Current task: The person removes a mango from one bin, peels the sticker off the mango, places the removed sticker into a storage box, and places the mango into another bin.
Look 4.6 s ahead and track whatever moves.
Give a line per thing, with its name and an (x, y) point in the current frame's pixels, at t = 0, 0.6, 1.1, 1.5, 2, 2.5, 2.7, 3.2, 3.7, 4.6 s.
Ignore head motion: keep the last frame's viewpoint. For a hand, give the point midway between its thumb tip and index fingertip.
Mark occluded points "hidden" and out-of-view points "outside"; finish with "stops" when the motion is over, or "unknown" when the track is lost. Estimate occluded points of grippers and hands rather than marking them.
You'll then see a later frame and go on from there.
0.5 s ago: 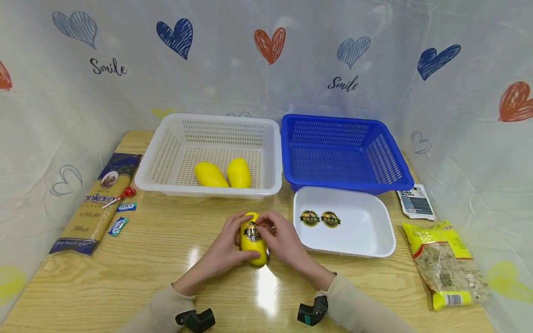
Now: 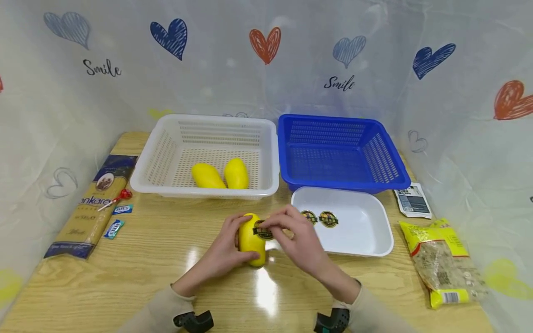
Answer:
yellow mango: (252, 240) (252, 240) (253, 241) (253, 240) (258, 241) (251, 241) (246, 244) (248, 190) (250, 166) (237, 176)
round black and gold sticker: (263, 230) (349, 216) (351, 221) stops
yellow mango: (236, 174) (236, 174) (236, 174) (236, 174) (236, 174) (236, 174) (236, 174) (236, 174) (236, 174) (212, 174)
yellow mango: (208, 177) (208, 177) (208, 177) (208, 177) (208, 177) (208, 177) (208, 177) (208, 177) (208, 177) (187, 176)
left hand: (255, 237) (254, 237) (255, 237) (255, 236) (260, 236) (218, 211) (177, 177) (142, 165) stops
right hand: (264, 227) (342, 212) (347, 222) (347, 223) (282, 231) (247, 240) (241, 245) (245, 189) (240, 164) (228, 171)

